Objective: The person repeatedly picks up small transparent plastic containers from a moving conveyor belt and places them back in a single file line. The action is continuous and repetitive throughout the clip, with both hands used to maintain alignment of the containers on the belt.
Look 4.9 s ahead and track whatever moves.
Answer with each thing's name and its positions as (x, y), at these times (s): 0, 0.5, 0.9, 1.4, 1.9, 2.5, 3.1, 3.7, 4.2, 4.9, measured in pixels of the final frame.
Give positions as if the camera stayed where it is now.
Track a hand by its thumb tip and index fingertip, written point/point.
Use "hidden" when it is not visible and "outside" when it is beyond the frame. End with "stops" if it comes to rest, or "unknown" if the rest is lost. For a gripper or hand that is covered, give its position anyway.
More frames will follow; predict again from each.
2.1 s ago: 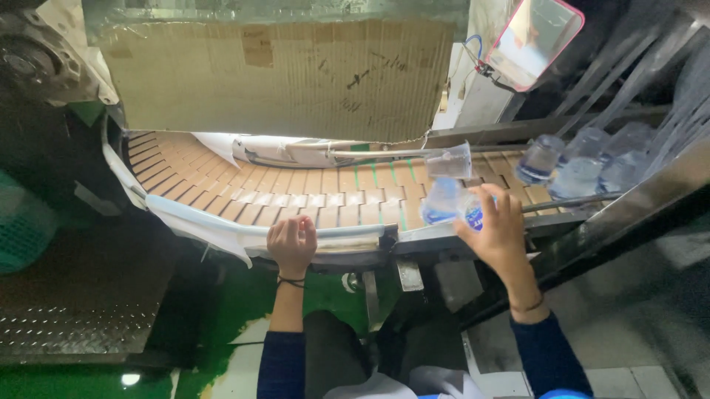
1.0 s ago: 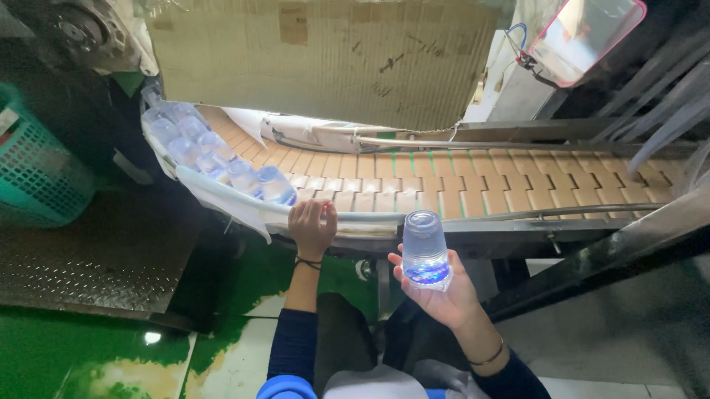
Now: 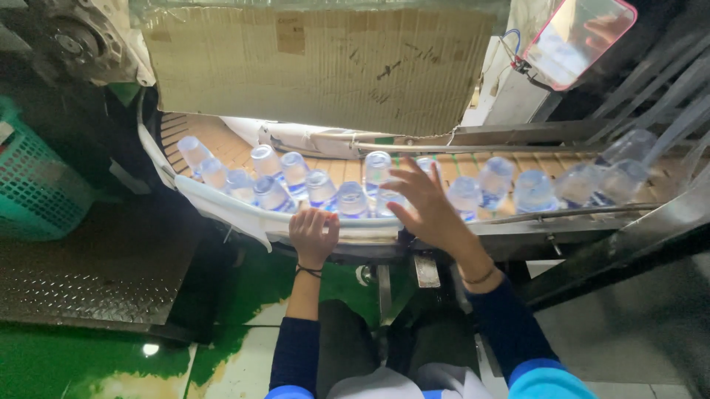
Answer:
left hand: (333, 213)/(329, 220) (330, 213)/(326, 221) (328, 211)/(327, 219) (337, 207)/(333, 211) (248, 176)/(226, 169) (285, 148)/(276, 139) (243, 160)/(229, 163) (244, 161)/(235, 163) (250, 157)/(242, 160) (240, 156)/(229, 157)
right hand: (386, 204)/(379, 188) (463, 184)/(469, 182) (446, 195)/(451, 187) (505, 181)/(513, 173) (505, 184)/(508, 180) (521, 171)/(523, 164) (522, 181)/(542, 164) (518, 185)/(532, 168) (473, 183)/(482, 160) (486, 183)/(491, 169)

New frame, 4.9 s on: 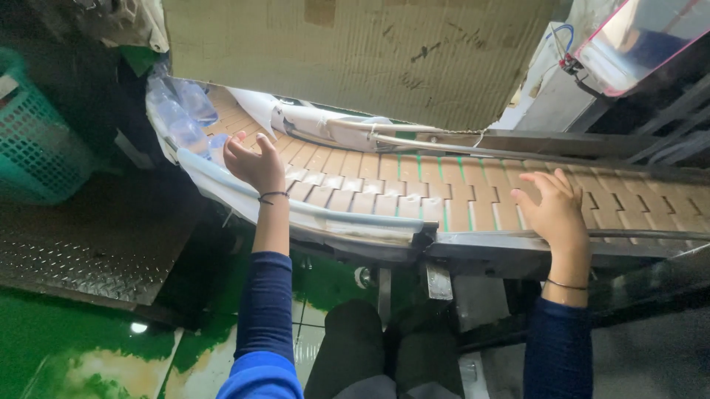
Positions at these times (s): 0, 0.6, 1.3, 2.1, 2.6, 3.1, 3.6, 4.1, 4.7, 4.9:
left hand: (257, 137)/(245, 137) (251, 137)/(239, 138) (252, 137)/(242, 138) (255, 136)/(246, 136) (258, 136)/(248, 137) (244, 146)/(224, 140) (307, 160)/(306, 152) (324, 158)/(320, 155) (322, 168)/(304, 141) (387, 179)/(383, 160)
right hand: (515, 194)/(522, 180) (521, 187)/(528, 177) (520, 194)/(545, 171) (544, 175)/(564, 167) (551, 179)/(561, 174) (554, 178)/(558, 177) (558, 172)/(556, 172) (568, 169)/(558, 173) (572, 169)/(563, 173) (561, 173)/(558, 172)

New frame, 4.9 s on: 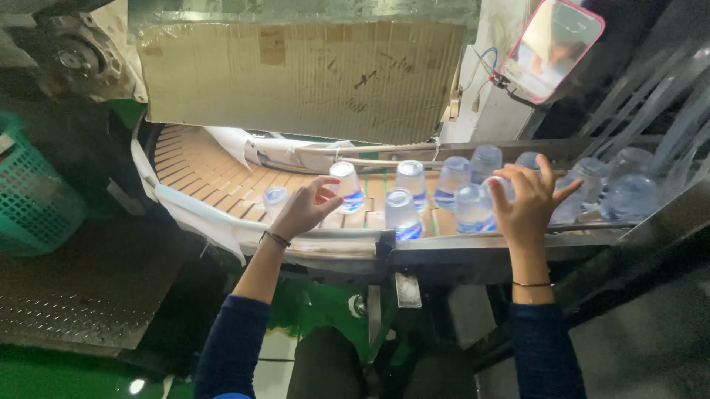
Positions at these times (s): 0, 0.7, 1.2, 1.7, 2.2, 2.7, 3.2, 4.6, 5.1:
left hand: (342, 200)/(340, 184) (236, 172)/(233, 173) (237, 174)/(235, 175) (232, 173)/(225, 173) stops
right hand: (491, 180)/(496, 180) (489, 185)/(489, 174) (478, 192)/(485, 182) (479, 189)/(484, 182) (464, 199)/(478, 180) (468, 190)/(481, 180) (467, 189)/(485, 176) (477, 190)/(485, 182) (460, 192)/(473, 178)

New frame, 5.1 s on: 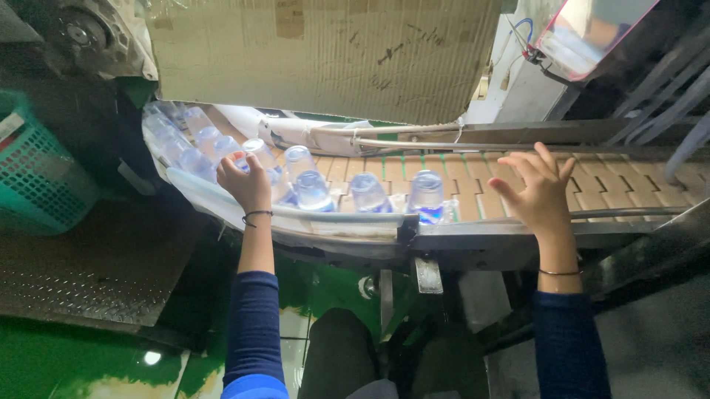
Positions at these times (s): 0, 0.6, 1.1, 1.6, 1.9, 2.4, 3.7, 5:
clear plastic water cup with blue lid: hidden hidden hidden hidden hidden hidden (399, 166) (373, 185)
left hand: (250, 156)/(241, 157) (249, 157)/(242, 160) (249, 156)/(243, 158) (251, 155)/(246, 158) (252, 156)/(246, 157) (253, 155)/(250, 156) (398, 185)/(393, 162) (319, 167)/(301, 153)
right hand: (487, 176)/(500, 161) (514, 161)/(526, 159) (474, 199)/(494, 167) (471, 191)/(489, 169) (503, 174)/(509, 161) (501, 180)/(507, 168) (530, 158)/(528, 159) (508, 166)/(517, 161)

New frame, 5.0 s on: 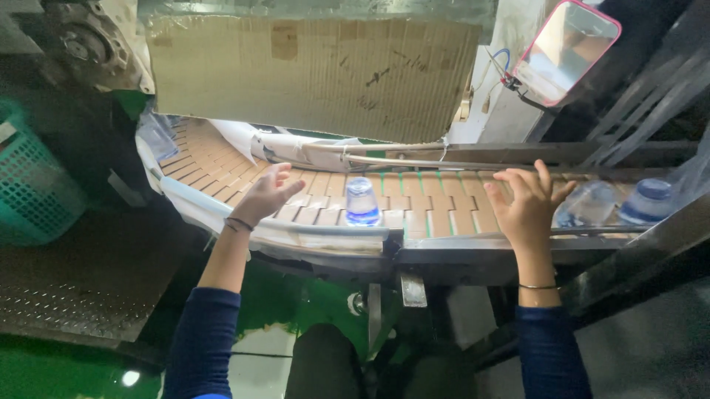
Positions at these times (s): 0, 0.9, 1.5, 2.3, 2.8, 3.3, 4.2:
left hand: (308, 183)/(291, 168) (330, 198)/(309, 187) (236, 179)/(205, 171) (246, 165)/(238, 165) (246, 165)/(239, 165) (246, 164)/(239, 165) (225, 159)/(221, 162)
right hand: (489, 184)/(497, 180) (477, 192)/(492, 172) (505, 177)/(505, 181) (491, 183)/(502, 180) (460, 211)/(480, 183) (490, 189)/(495, 180) (488, 188)/(495, 182)

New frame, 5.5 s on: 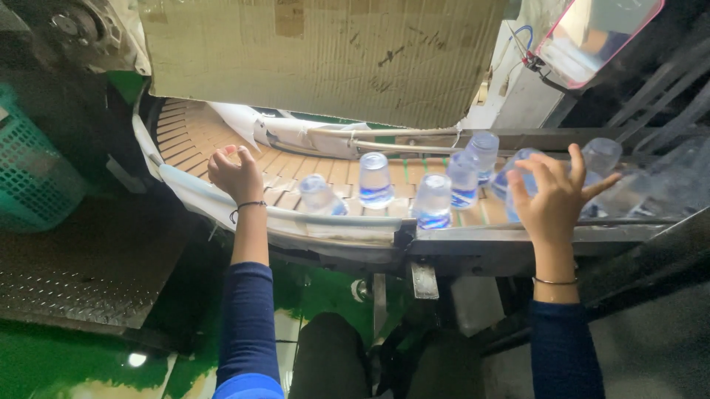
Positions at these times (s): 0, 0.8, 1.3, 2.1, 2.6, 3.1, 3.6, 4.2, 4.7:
right hand: (516, 171)/(519, 168) (506, 179)/(513, 167) (501, 180)/(510, 170) (534, 172)/(531, 159) (485, 186)/(499, 166) (535, 164)/(535, 165) (485, 193)/(507, 167) (507, 177)/(512, 169) (506, 179)/(512, 169)

